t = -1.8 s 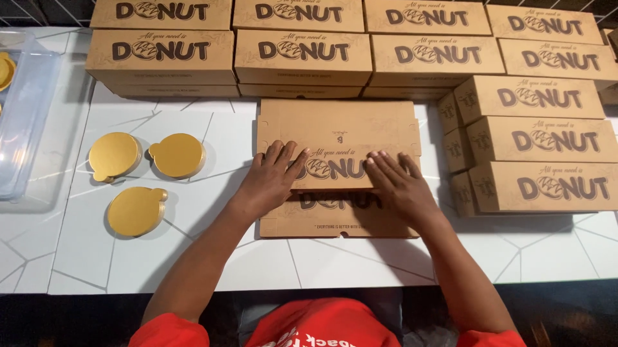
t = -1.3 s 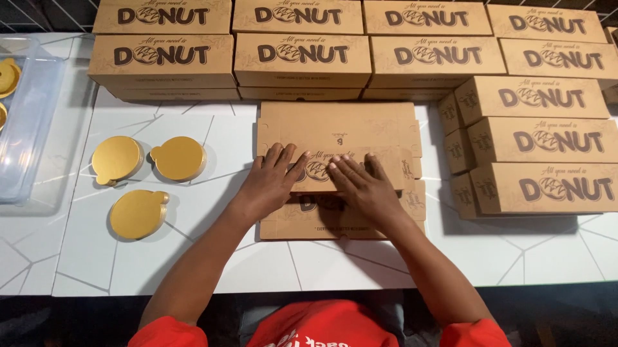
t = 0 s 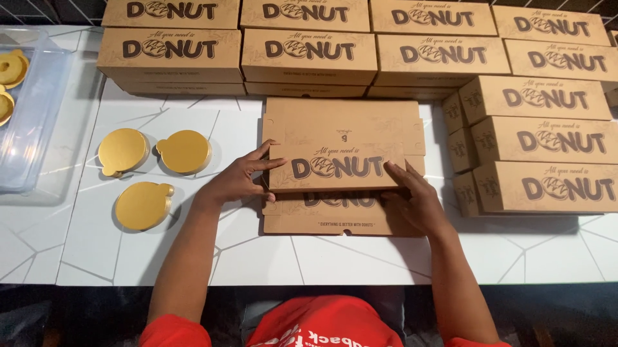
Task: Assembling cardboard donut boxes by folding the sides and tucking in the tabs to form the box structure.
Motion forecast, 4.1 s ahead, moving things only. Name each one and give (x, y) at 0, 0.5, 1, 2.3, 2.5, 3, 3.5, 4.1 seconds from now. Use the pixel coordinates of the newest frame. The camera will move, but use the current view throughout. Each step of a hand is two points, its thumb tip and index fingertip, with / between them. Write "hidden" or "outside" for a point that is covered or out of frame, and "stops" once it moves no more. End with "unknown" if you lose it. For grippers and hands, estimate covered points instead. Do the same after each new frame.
brown cardboard donut box: (337, 168) (337, 165) (339, 154) (324, 160) (310, 155) (306, 154) (301, 155) (295, 152)
left hand: (275, 206)/(286, 161) (277, 198)/(290, 148) (286, 164)/(283, 131) (386, 172)/(381, 154) (405, 149)/(386, 137) (394, 143)/(376, 149) (386, 151)/(373, 159) (372, 163)/(363, 165)
right hand: (388, 196)/(389, 161) (388, 197)/(416, 152) (417, 139)/(420, 121) (400, 149)/(403, 126) (393, 155)/(392, 138) (383, 155)/(386, 137) (373, 159)/(380, 136) (382, 158)/(381, 150)

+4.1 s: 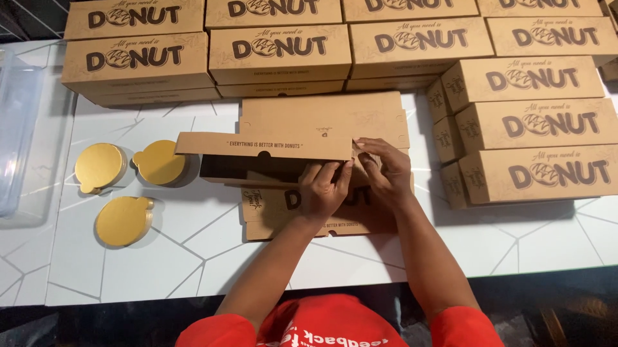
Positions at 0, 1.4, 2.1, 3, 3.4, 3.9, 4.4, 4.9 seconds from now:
brown cardboard donut box: (270, 157) (272, 158) (273, 159) (297, 152) (312, 155) (321, 157) stops
left hand: (351, 162)/(342, 165) (336, 167)/(332, 183) (356, 170)/(340, 182) (320, 184)/(323, 175) (235, 162)/(229, 124) (237, 170)/(250, 140) (244, 163)/(241, 141) (250, 160)/(240, 141)
right hand: (361, 156)/(360, 149) (355, 172)/(356, 162) (345, 169)/(349, 142) (369, 157)/(376, 125) (388, 135)/(385, 122) (397, 135)/(394, 119) (405, 137)/(398, 118) (341, 141)/(324, 127)

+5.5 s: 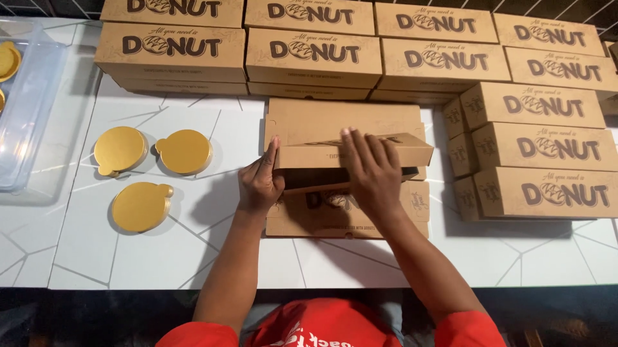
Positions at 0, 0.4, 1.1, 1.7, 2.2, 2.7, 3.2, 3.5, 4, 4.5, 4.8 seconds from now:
brown cardboard donut box: (351, 162) (353, 168) (361, 158) (374, 153) (374, 149) (370, 137) (366, 137) (368, 140) (376, 164) stops
left hand: (270, 161)/(276, 139) (275, 157)/(276, 137) (300, 166)/(287, 145) (291, 166)/(295, 141) (290, 163)/(297, 147) (297, 161)/(302, 152) (289, 158)/(296, 151) (284, 157)/(291, 147) (299, 171)/(294, 150) (293, 164)/(296, 162) (294, 167)/(296, 167)
right hand: (353, 151)/(342, 132) (341, 193)/(343, 189) (310, 156)/(315, 179) (329, 144)/(330, 165) (302, 166)/(312, 168) (319, 171)/(320, 172) (319, 173)/(324, 173) (304, 181)/(305, 174) (306, 174)/(311, 176) (309, 179)/(306, 175) (307, 181)/(303, 177)

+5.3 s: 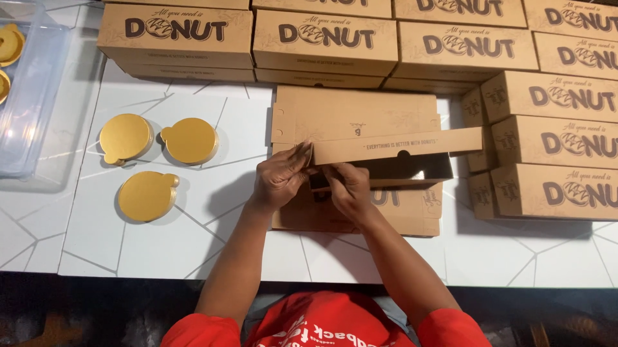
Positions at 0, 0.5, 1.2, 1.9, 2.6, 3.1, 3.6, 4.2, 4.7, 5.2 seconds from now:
brown cardboard donut box: (391, 158) (387, 157) (364, 158) (361, 159) (367, 161) (366, 163) (368, 162) (365, 161) stops
left hand: (313, 163)/(315, 151) (294, 153)/(299, 125) (285, 159)/(310, 126) (304, 148)/(304, 126) (302, 168)/(308, 137) (289, 165)/(313, 151) (328, 184)/(320, 154) (319, 164)/(316, 158) (323, 198)/(327, 161) (331, 191)/(337, 142)
right hand: (328, 168)/(320, 161) (339, 166)/(326, 165) (439, 151)/(444, 123) (444, 163)/(437, 136) (425, 161)/(444, 136) (448, 164)/(435, 142) (440, 166)/(433, 142) (412, 168)/(419, 152) (389, 193)/(397, 161) (358, 189)/(355, 147)

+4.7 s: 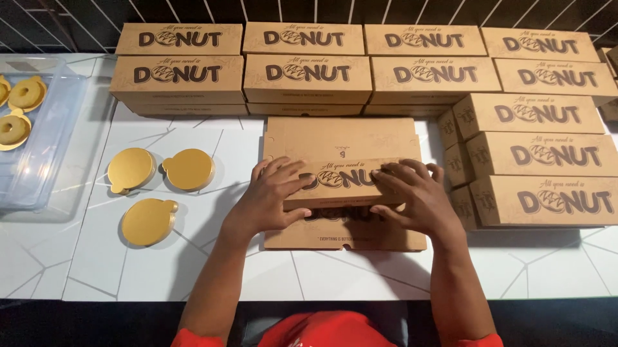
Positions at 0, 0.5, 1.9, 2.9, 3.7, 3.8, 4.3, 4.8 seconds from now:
brown cardboard donut box: (346, 182) (348, 182) (349, 177) (351, 174) (351, 167) stops
left hand: (309, 215)/(312, 181) (319, 209)/(322, 164) (283, 205)/(278, 164) (275, 196)/(296, 175) (289, 198)/(296, 183) (296, 199)/(297, 183) (338, 195)/(333, 156) (330, 194)/(329, 156)
right hand: (372, 208)/(377, 178) (344, 206)/(339, 168) (421, 189)/(420, 165) (420, 192)/(421, 167) (415, 187)/(417, 166) (412, 189)/(415, 168) (350, 197)/(355, 164) (380, 188)/(377, 153)

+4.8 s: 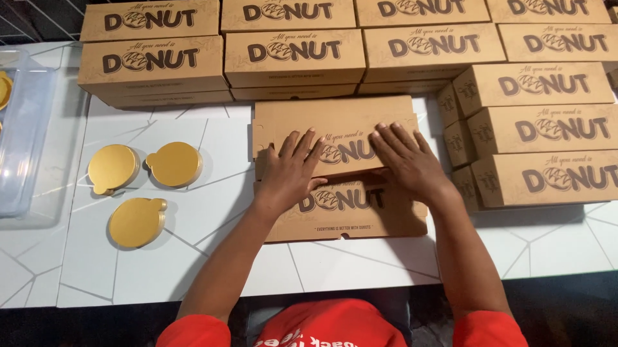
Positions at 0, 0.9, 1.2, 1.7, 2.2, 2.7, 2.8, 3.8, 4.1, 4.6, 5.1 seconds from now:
left hand: (325, 183)/(322, 142) (319, 183)/(317, 142) (317, 178)/(318, 127) (321, 180)/(313, 123) (322, 179)/(314, 123) (319, 180)/(315, 124) (318, 180)/(315, 123) (314, 178)/(309, 144) (310, 179)/(306, 146) (308, 176)/(306, 147) (304, 175)/(306, 146)
right hand: (376, 173)/(372, 135) (380, 172)/(381, 137) (352, 173)/(354, 132) (361, 173)/(366, 126) (329, 174)/(327, 134) (353, 169)/(359, 129) (339, 170)/(341, 129) (401, 164)/(397, 139) (398, 164)/(398, 139) (394, 167)/(396, 139) (313, 176)/(310, 137)

